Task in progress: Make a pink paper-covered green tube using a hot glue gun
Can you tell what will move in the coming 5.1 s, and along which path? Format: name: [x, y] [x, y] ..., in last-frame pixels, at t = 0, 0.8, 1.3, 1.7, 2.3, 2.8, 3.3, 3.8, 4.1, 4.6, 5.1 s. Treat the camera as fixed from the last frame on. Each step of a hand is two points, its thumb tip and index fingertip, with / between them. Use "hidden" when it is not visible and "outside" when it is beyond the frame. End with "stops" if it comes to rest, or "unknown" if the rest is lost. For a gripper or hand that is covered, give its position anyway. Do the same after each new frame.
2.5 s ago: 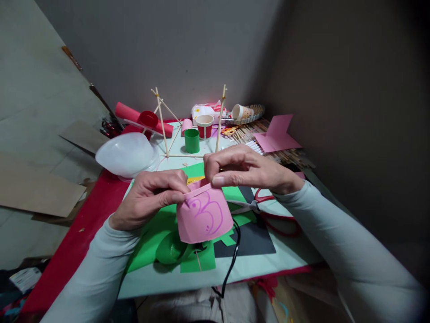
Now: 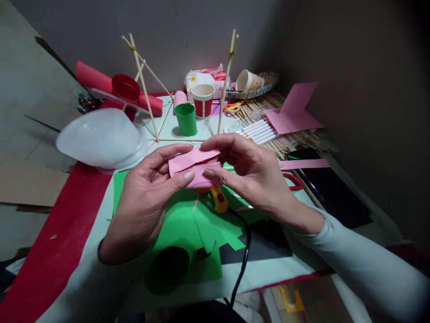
pink paper tube with purple drawing: [196, 169] [196, 167] [194, 165] [197, 166] [192, 161] [192, 157] [193, 158] [195, 147] [189, 161] [199, 156] [201, 153]
left hand: [200, 170]/[191, 148] [196, 166]/[190, 156] [195, 168]/[184, 149] [195, 168]/[186, 146] [181, 159]/[175, 151] [181, 157]/[165, 122] [171, 152]/[170, 167] [103, 130]/[114, 132] [162, 148]/[167, 147] [139, 141]/[140, 135] [143, 145]/[147, 138]
right hand: [202, 175]/[203, 151] [211, 158]/[201, 154] [209, 167]/[199, 152] [216, 164]/[199, 161] [215, 147]/[211, 154] [208, 162]/[212, 166] [208, 169]/[212, 168] [222, 152]/[220, 159] [215, 161]/[213, 166] [215, 165]/[221, 165] [218, 168]/[230, 161]

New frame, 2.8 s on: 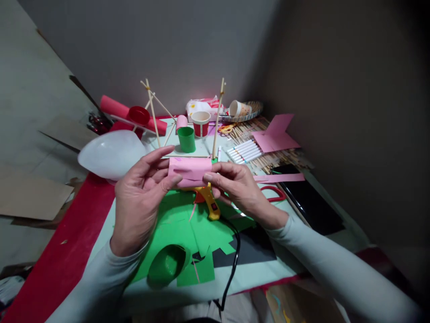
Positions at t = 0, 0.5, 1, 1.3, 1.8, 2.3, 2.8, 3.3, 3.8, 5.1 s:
pink paper tube with purple drawing: [190, 171] [191, 172] [193, 164] [188, 174] [196, 171] [197, 168] [186, 206] [189, 187] [195, 193] [201, 187]
left hand: [182, 172]/[171, 147] [175, 167]/[173, 179] [131, 153]/[137, 154] [169, 165]/[172, 164] [153, 160]/[153, 156] [155, 163]/[159, 158] [187, 190]/[199, 194] [189, 181]/[186, 184] [196, 185]/[190, 192] [188, 186]/[189, 191]
right hand: [201, 175]/[205, 179] [201, 181]/[206, 180] [212, 168]/[212, 173] [207, 174]/[207, 178] [207, 178]/[212, 178] [210, 180]/[219, 175] [196, 196]/[205, 196] [199, 196]/[202, 184] [195, 204]/[204, 206] [208, 181]/[204, 188]

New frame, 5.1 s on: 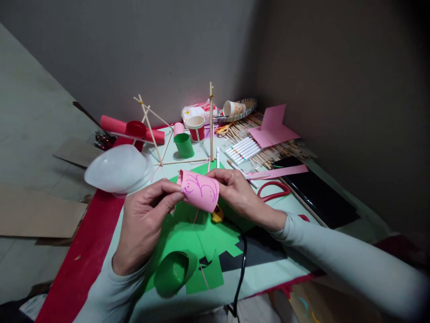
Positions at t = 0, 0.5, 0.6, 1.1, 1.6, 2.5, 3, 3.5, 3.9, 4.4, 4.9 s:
pink paper tube with purple drawing: [199, 190] [198, 184] [197, 186] [194, 188] [192, 194] [141, 172] [120, 188] [141, 186] [155, 184] stops
yellow hot glue gun: [216, 214] [216, 214] [216, 214] [216, 214] [216, 214] [200, 193] [200, 188] [194, 193] [200, 197] [192, 201] [190, 202]
left hand: [184, 191]/[186, 196] [176, 187]/[177, 186] [177, 189]/[175, 193] [182, 184]/[181, 187] [193, 192]/[193, 180] [130, 168]/[128, 158] [107, 187]/[113, 174] unknown
right hand: [206, 184]/[203, 191] [218, 179]/[206, 175] [217, 178]/[206, 176] [215, 180]/[207, 181] [209, 192]/[198, 187] [201, 204]/[214, 197] [206, 196]/[212, 190] [189, 210]/[193, 213] [198, 225]/[188, 188] [190, 222]/[172, 192] [191, 221]/[169, 191]

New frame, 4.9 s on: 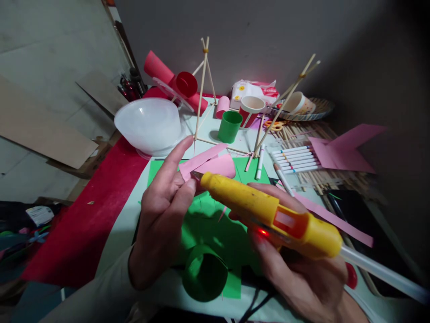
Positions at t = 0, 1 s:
right hand: [250, 233]/[245, 188] [250, 240]/[253, 191]

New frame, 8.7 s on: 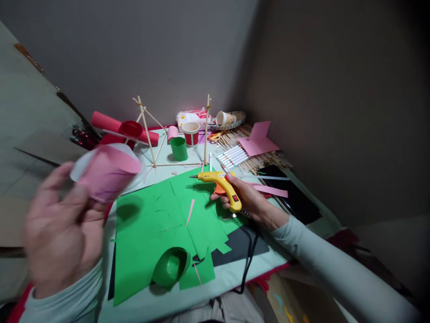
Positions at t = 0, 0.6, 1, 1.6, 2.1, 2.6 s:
pink paper tube with purple drawing: [109, 174] [183, 206] [188, 209] [187, 210] stops
left hand: [110, 183]/[87, 164] [176, 198]/[171, 178] [180, 201]/[174, 184] [179, 198]/[177, 192] [176, 200]/[176, 198] [180, 199]/[175, 200]
right hand: [221, 174]/[212, 188] [215, 189]/[213, 182] [208, 192]/[204, 194] [209, 199]/[201, 203] [211, 202]/[201, 203] [206, 211]/[201, 209]

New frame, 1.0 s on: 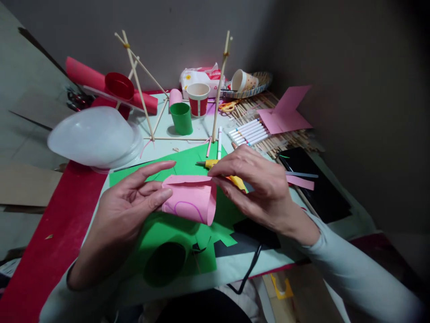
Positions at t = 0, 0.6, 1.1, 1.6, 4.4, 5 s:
pink paper tube with purple drawing: [189, 199] [187, 199] [187, 199] [185, 202] [206, 253] [204, 254]
left hand: [179, 187]/[172, 164] [177, 182]/[176, 175] [174, 186]/[174, 182] [178, 185]/[172, 185] [180, 236]/[180, 227] [176, 233]/[182, 231]
right hand: [217, 179]/[212, 182] [218, 188]/[207, 192] [221, 194]/[206, 192] [212, 204]/[206, 200] unknown

